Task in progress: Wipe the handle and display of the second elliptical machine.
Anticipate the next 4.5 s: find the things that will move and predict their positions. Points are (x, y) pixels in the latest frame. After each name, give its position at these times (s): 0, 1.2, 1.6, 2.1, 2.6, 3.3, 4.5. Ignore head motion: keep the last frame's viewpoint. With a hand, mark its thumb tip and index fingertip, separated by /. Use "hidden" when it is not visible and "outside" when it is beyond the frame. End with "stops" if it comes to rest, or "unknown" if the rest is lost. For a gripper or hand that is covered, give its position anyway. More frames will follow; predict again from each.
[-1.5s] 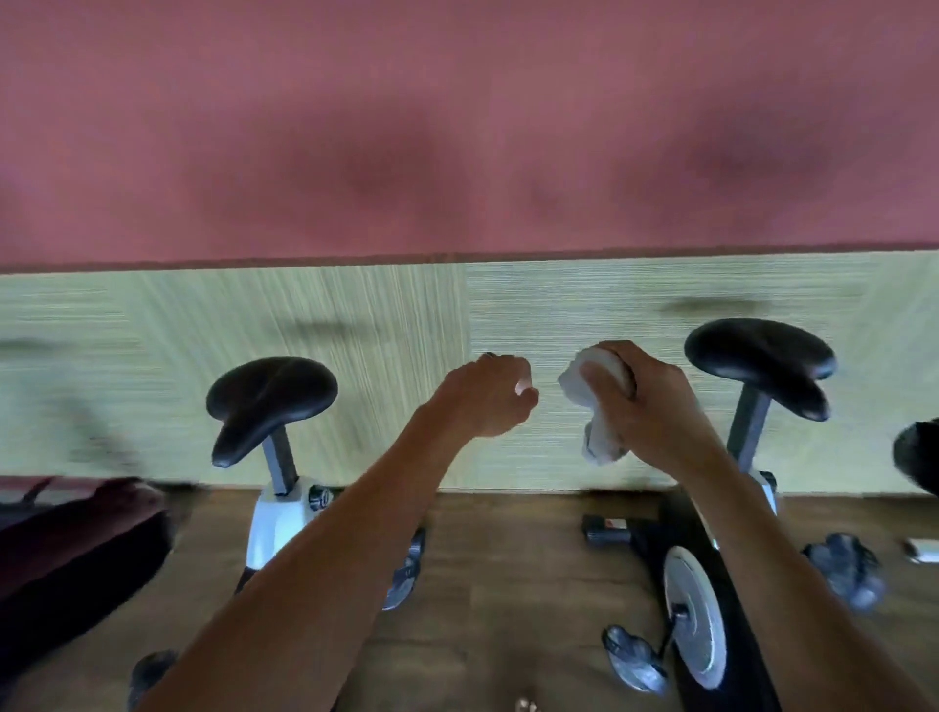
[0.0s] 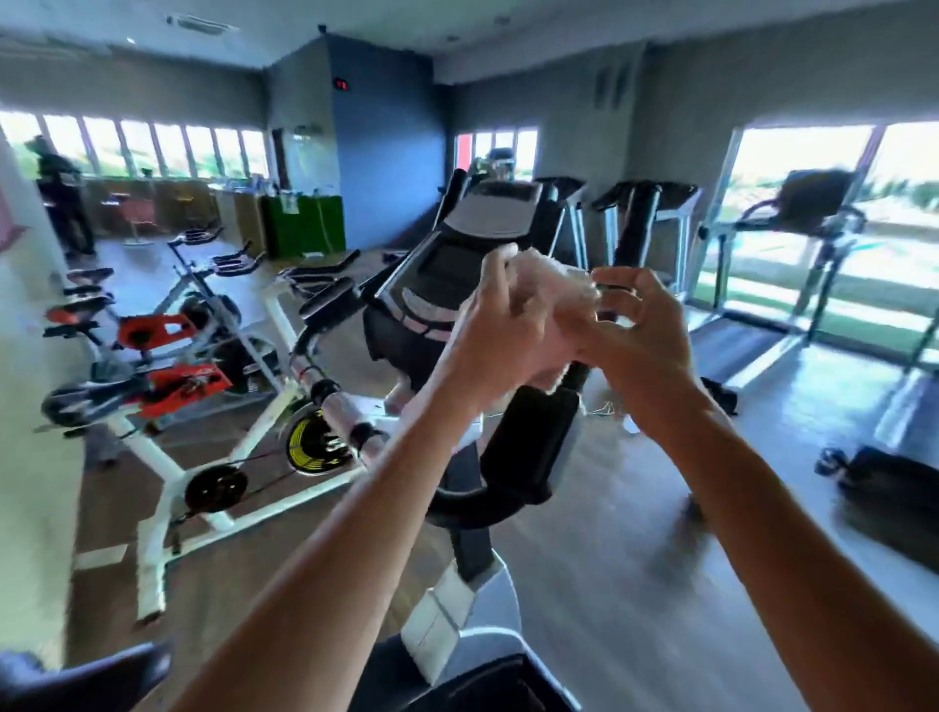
pale pink-white wiping cloth: (550, 308) (627, 227) (632, 205) (626, 227) (628, 238) (613, 278) (603, 328)
left hand: (544, 290)/(534, 257) (662, 228)/(622, 223) (663, 206)/(629, 201) (658, 229)/(623, 224) (657, 238)/(621, 227) (640, 285)/(614, 283) (630, 340)/(605, 325)
right hand: (556, 317)/(588, 281) (699, 209)/(655, 180) (697, 207)/(654, 179) (682, 231)/(658, 174) (676, 230)/(660, 171) (692, 257)/(647, 187) (670, 307)/(608, 268)

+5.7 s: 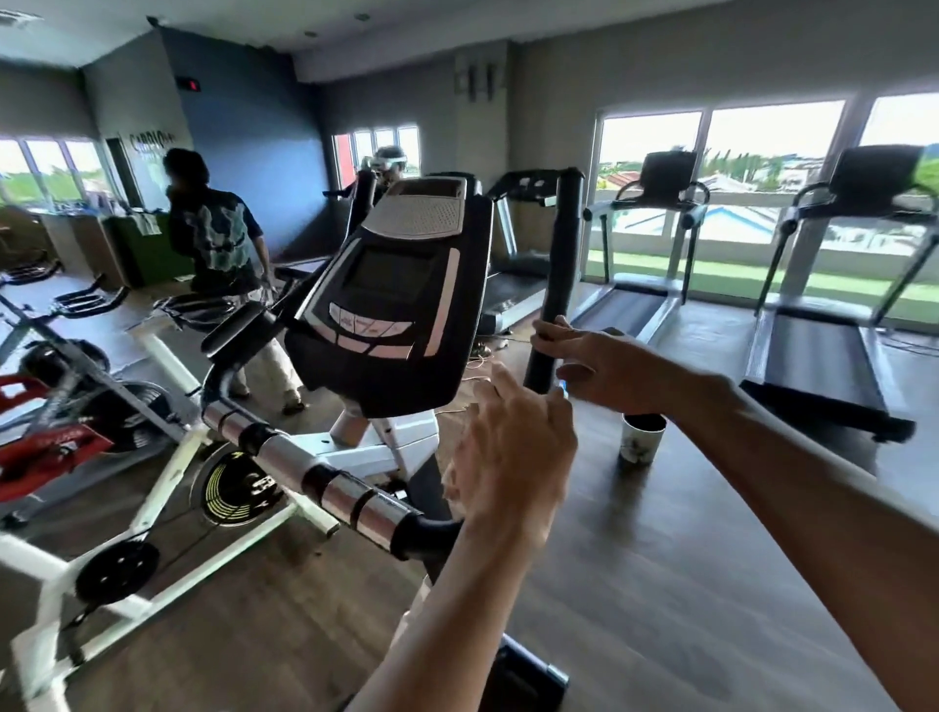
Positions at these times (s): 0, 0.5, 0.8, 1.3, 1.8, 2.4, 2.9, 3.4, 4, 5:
pale pink-white wiping cloth: (461, 470) (455, 473) (467, 440) (460, 458) (358, 526) (433, 484) (422, 485) (404, 489) (352, 459) (342, 483)
left hand: (557, 380)/(499, 361) (541, 388)/(494, 376) (565, 361)/(506, 364) (544, 376)/(494, 379) (451, 463)/(414, 437) (468, 514)/(453, 500) (467, 523)/(453, 504) (434, 514)/(438, 496) (362, 468)/(370, 476) (348, 479)/(345, 464)
right hand: (566, 368)/(532, 334) (559, 372)/(532, 339) (569, 360)/(533, 338) (561, 369)/(527, 338) (516, 379)/(481, 371) (506, 422)/(479, 389) (500, 423)/(485, 379) (463, 445)/(492, 385) (397, 502)/(415, 506) (375, 495)/(404, 475)

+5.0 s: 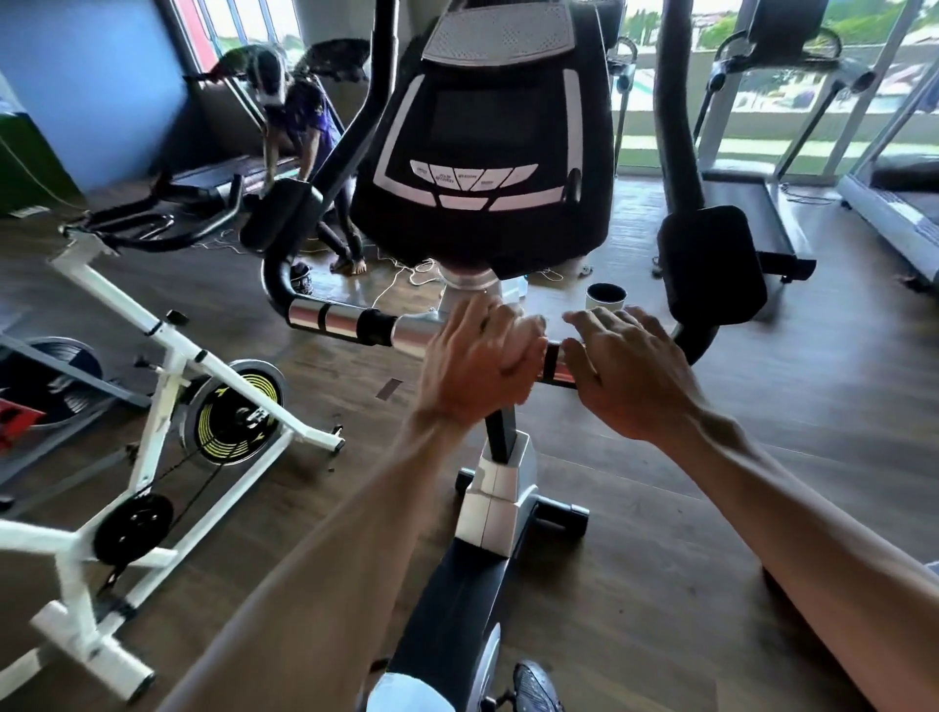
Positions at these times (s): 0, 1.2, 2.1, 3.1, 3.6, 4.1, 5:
pale pink-white wiping cloth: (516, 338) (566, 323) (600, 332) (563, 354) (877, 412) outside outside
left hand: (531, 330)/(509, 321) (593, 326)/(570, 336) (630, 336)/(594, 332) (572, 338)/(547, 326) (889, 478)/(904, 330) outside outside
right hand: (572, 336)/(573, 320) (661, 287)/(680, 231) (695, 294)/(678, 241) (716, 347)/(693, 278) (830, 435)/(805, 428) outside outside

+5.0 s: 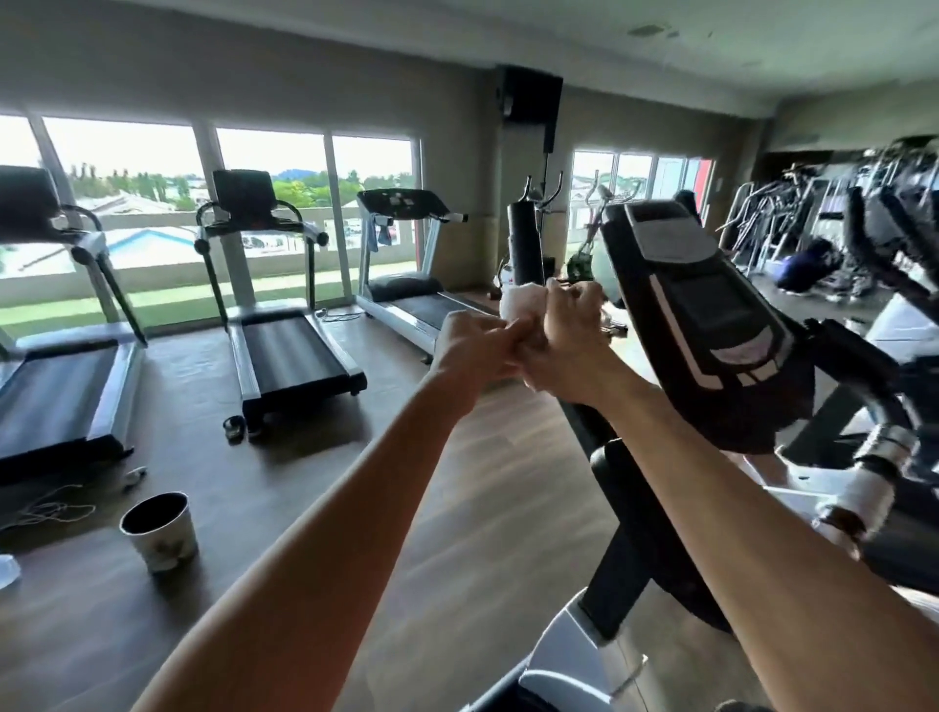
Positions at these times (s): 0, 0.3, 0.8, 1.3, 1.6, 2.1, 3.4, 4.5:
pale pink-white wiping cloth: (525, 311) (513, 307) (508, 237) (508, 241) (521, 290) (512, 279) (529, 326) (550, 358)
left hand: (532, 325)/(522, 347) (475, 243)/(476, 255) (509, 165)/(521, 226) (493, 156)/(534, 203) (492, 164)/(536, 201) (499, 174)/(530, 203) (531, 226)/(528, 191) (531, 272)/(534, 205)
right hand: (511, 345)/(552, 286) (488, 285)/(551, 273) (483, 224)/(538, 197) (484, 231)/(532, 204) (499, 284)/(547, 273) (486, 254)/(532, 224) (518, 305)/(539, 265) (537, 341)/(556, 326)

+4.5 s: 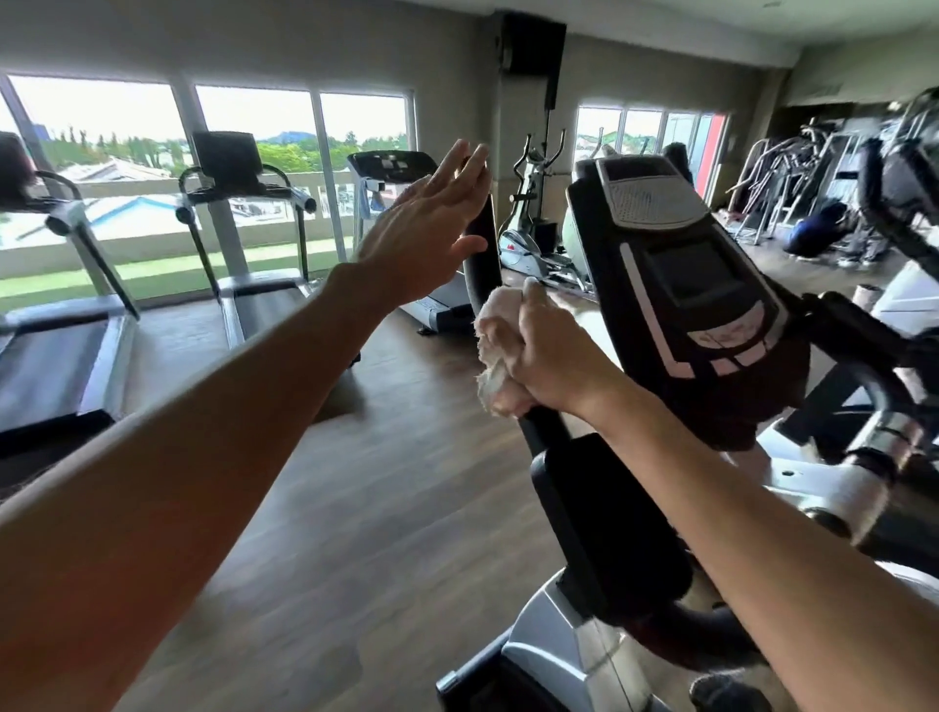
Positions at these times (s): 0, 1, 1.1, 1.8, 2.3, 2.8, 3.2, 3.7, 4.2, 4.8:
pale pink-white wiping cloth: (500, 345) (471, 313) (466, 299) (467, 286) (582, 324) (574, 443) (581, 501) (582, 514) (565, 509) (643, 577)
left hand: (481, 242)/(483, 161) (459, 219)/(493, 165) (443, 216)/(491, 163) (423, 226)/(491, 165) (452, 253)/(492, 165) (542, 349)/(537, 309) (540, 346)/(530, 298) (539, 344)/(523, 295) (533, 344)/(522, 298) (537, 349)/(527, 306)
right hand: (483, 325)/(510, 306) (450, 288)/(505, 227) (446, 270)/(504, 211) (448, 262)/(505, 207) (554, 325)/(579, 255) (552, 439)/(564, 364) (591, 517)/(601, 420) (596, 530)/(584, 440) (574, 530)/(574, 428) (635, 617)/(632, 511)

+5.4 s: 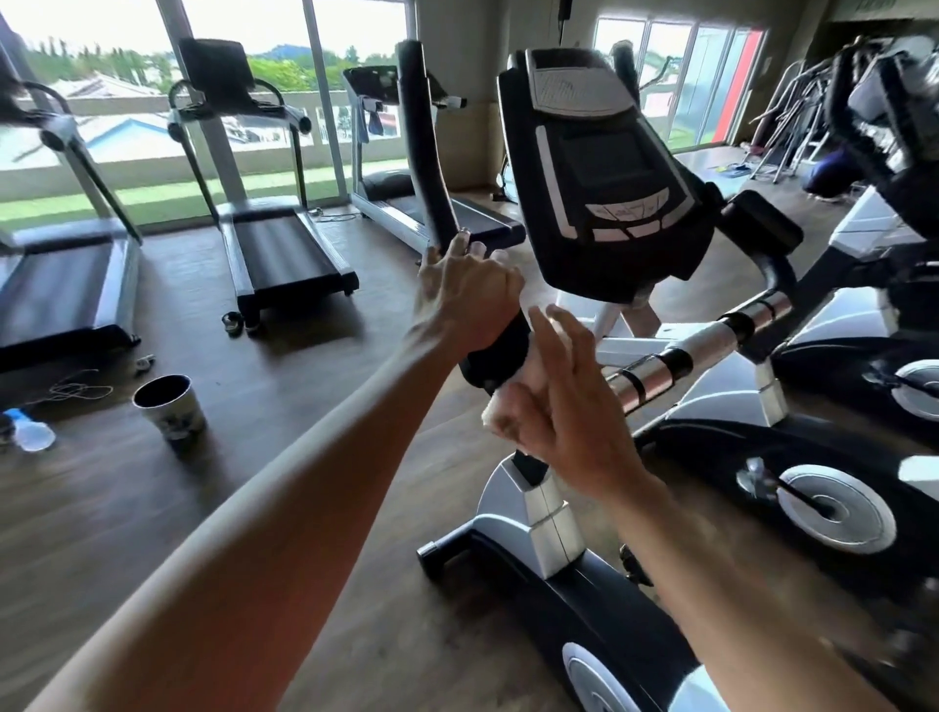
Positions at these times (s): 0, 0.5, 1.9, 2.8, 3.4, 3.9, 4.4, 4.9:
pale pink-white wiping cloth: (516, 396) (522, 383) (540, 394) (588, 375) (667, 337) (674, 334) (662, 321) (645, 326)
left hand: (508, 264)/(487, 284) (508, 262)/(486, 280) (528, 289)/(490, 262) (583, 304)/(587, 235) (645, 278)/(646, 241) (655, 252)/(661, 200) (659, 241)/(658, 198) (662, 239)/(660, 197)
right hand: (504, 384)/(538, 306) (482, 393)/(554, 323) (527, 409)/(541, 369) (603, 389)/(589, 354) (685, 338)/(664, 321) (684, 306)/(677, 303) (663, 314)/(669, 309) (658, 314)/(656, 313)

